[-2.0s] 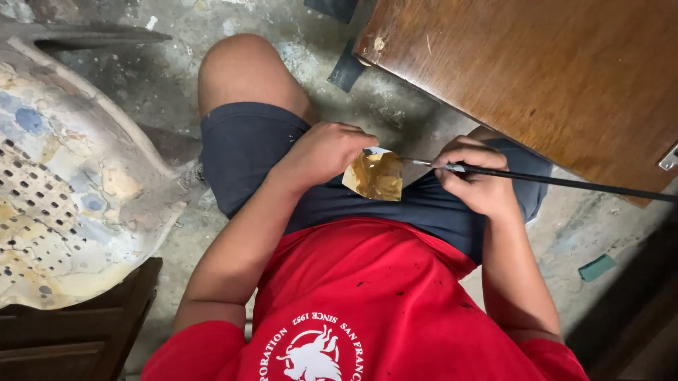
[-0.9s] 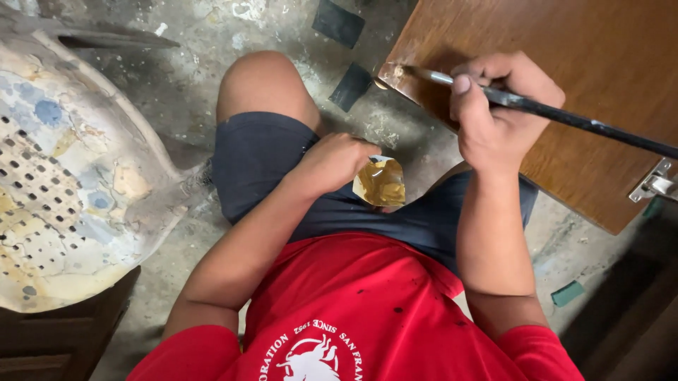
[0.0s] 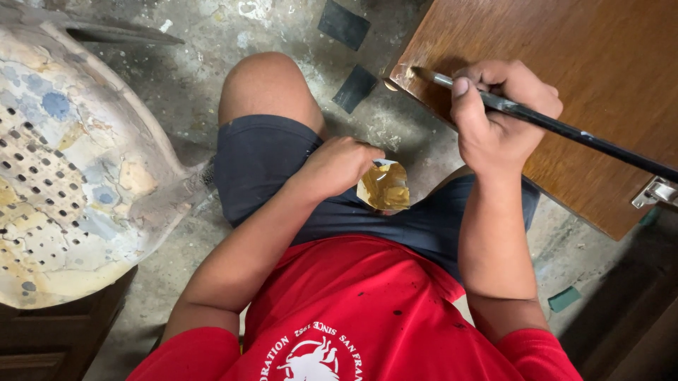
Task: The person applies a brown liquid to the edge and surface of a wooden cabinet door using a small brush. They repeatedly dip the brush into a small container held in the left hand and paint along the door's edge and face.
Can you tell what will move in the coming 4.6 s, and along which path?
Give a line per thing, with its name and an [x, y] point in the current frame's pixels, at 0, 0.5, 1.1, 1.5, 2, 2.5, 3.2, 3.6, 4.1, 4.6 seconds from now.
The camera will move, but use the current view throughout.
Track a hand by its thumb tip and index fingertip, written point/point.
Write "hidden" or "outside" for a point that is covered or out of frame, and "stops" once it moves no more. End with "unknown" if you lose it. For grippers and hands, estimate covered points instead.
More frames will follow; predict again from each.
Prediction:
left hand: [355, 165]/[359, 171] [361, 159]/[374, 165] [361, 160]/[367, 168] [361, 162]/[366, 169] [360, 161]/[363, 170] [361, 163]/[362, 170] [360, 163]/[360, 170] [358, 162]/[359, 170] [360, 162]/[362, 170] [363, 163]/[370, 169]

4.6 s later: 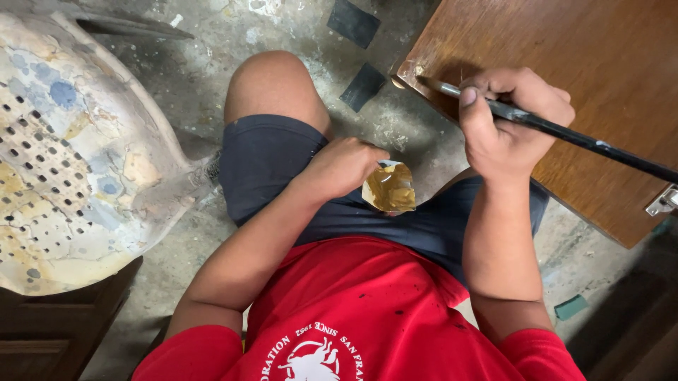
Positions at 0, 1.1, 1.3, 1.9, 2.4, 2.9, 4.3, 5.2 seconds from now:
long black-handled paintbrush: [582, 140] [583, 138] [576, 139] [576, 144] [574, 145] [567, 148] [516, 246] [505, 244]
left hand: [368, 162]/[375, 168] [367, 163]/[370, 171] [366, 164]/[364, 171] [367, 162]/[368, 171] [366, 163]/[374, 170] [368, 162]/[380, 166] [373, 158]/[380, 156] [377, 155]/[390, 149]
right hand: [471, 81]/[478, 97] [474, 79]/[478, 95] [467, 84]/[476, 104] [467, 88]/[474, 103] [469, 80]/[474, 100] [460, 83]/[467, 97] [435, 201]/[432, 201] [422, 191]/[422, 191]

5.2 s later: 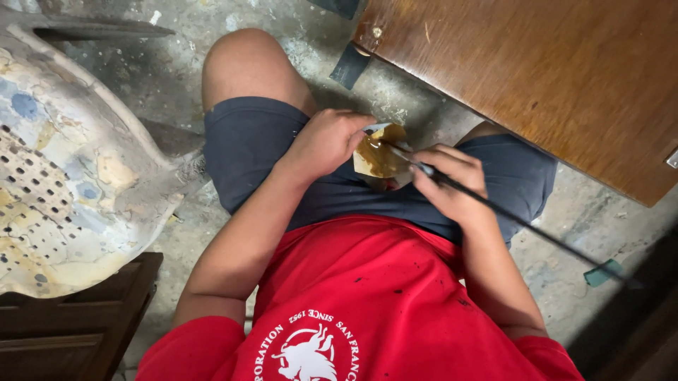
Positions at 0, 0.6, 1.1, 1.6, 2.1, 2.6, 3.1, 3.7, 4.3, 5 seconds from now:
long black-handled paintbrush: [503, 213] [542, 190] [586, 184] [549, 87] [545, 86] [541, 89] [543, 91] [625, 92] outside outside
small cut-open stain container: [381, 153] [371, 178] [378, 175] [381, 173] [381, 172] [382, 172] [381, 172] [380, 170] [378, 173] [399, 222]
left hand: [364, 130]/[378, 122] [360, 148]/[377, 147] [363, 149]/[379, 146] [356, 146]/[354, 151] [361, 145]/[365, 151] [360, 143]/[365, 153] [358, 142]/[364, 153] [353, 145]/[356, 152] [357, 150]/[370, 150] [372, 187]/[397, 182]
right hand: [412, 164]/[412, 164] [440, 181]/[445, 180] [473, 143]/[477, 135] [423, 38]/[430, 49] [419, 40]/[429, 48] [414, 42]/[424, 51] [418, 44]/[427, 52] [503, 27]/[522, 39] [513, 10]/[518, 23] [521, 26]/[550, 11]

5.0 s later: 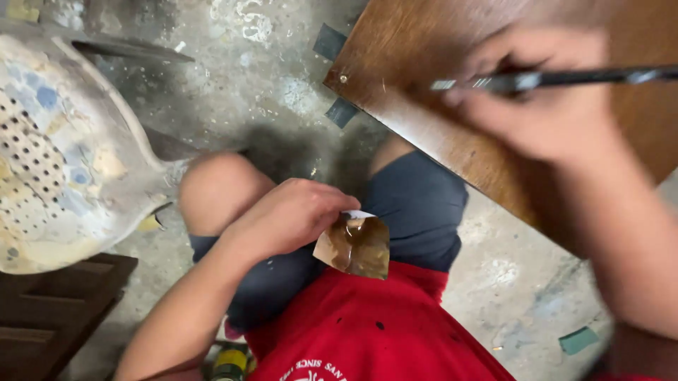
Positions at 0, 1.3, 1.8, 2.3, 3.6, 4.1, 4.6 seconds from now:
long black-handled paintbrush: [614, 76] [513, 190] [509, 190] [509, 193] [497, 215] [494, 216] [559, 221]
small cut-open stain container: [354, 244] [338, 221] [337, 218] [334, 220] [329, 215] stops
left hand: [332, 210]/[356, 208] [317, 200]/[321, 205] [321, 197]/[323, 202] [315, 199]/[319, 205] [306, 192]/[309, 199] [311, 194]/[314, 201] [299, 197]/[302, 204]
right hand: [447, 91]/[467, 82] [415, 141]/[424, 141] [412, 141]/[423, 141] [414, 142]/[425, 143] [412, 154]/[423, 154] [411, 153]/[421, 153] [474, 172]/[491, 161]

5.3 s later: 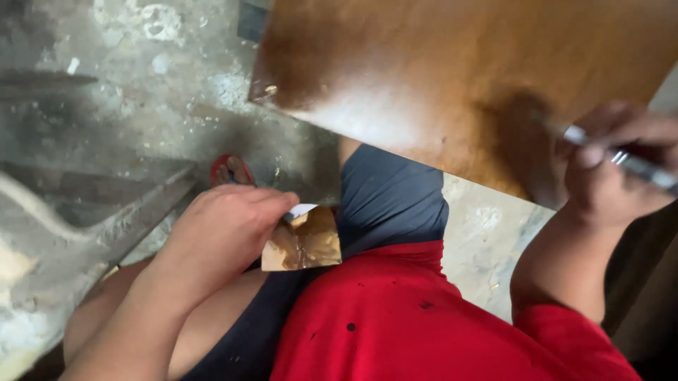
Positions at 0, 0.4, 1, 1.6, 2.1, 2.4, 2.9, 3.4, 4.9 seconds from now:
long black-handled paintbrush: [665, 182] outside [628, 83] [526, 21] [519, 43] [515, 50] [514, 57] [515, 58] [452, 240]
small cut-open stain container: [302, 239] [303, 244] [331, 247] [325, 237] [320, 236] [318, 237] [319, 237] [320, 236] [310, 214]
left hand: [269, 222]/[292, 206] [272, 219]/[295, 205] [297, 232]/[327, 213] [293, 217]/[301, 216] [288, 217]/[294, 217] [279, 216]/[288, 220] [285, 220]/[298, 213] [286, 217]/[301, 209] [266, 186]/[270, 196]
right hand: [587, 147]/[605, 142] [627, 137]/[630, 113] [441, 78]/[446, 77] [360, 51]/[373, 59] [354, 57]/[368, 67] [353, 61]/[368, 69] [355, 63]/[373, 70] [356, 62]/[372, 69] [324, 212]/[323, 197]

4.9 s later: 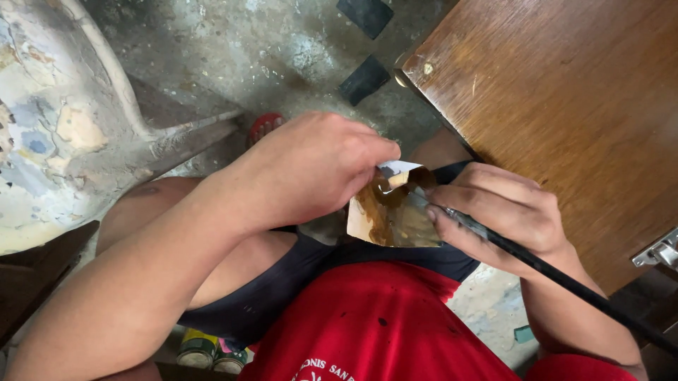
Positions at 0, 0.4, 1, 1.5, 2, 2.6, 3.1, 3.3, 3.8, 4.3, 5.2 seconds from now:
long black-handled paintbrush: [572, 286] [614, 261] [643, 244] [647, 202] outside outside outside outside outside stops
small cut-open stain container: [393, 206] [384, 221] [387, 236] [386, 238] [383, 232] [381, 231] [381, 233] [381, 233] [381, 229] stops
left hand: [360, 163]/[361, 174] [354, 174]/[361, 184] [357, 182]/[385, 197] [348, 180]/[373, 197] [350, 184]/[359, 196] [351, 188]/[354, 200] [347, 190]/[356, 202] [351, 191]/[356, 202] [340, 190]/[353, 201] [342, 186]/[357, 199] [332, 185]/[353, 199]
right hand: [428, 211]/[430, 197] [455, 227]/[459, 220] [494, 238]/[496, 225] [501, 208]/[507, 202] [546, 115]/[570, 121] [534, 81]/[541, 87] [532, 84]/[540, 87] [531, 93]/[538, 90] [531, 91]/[534, 93] [529, 93]/[532, 95] [533, 87]/[536, 91]

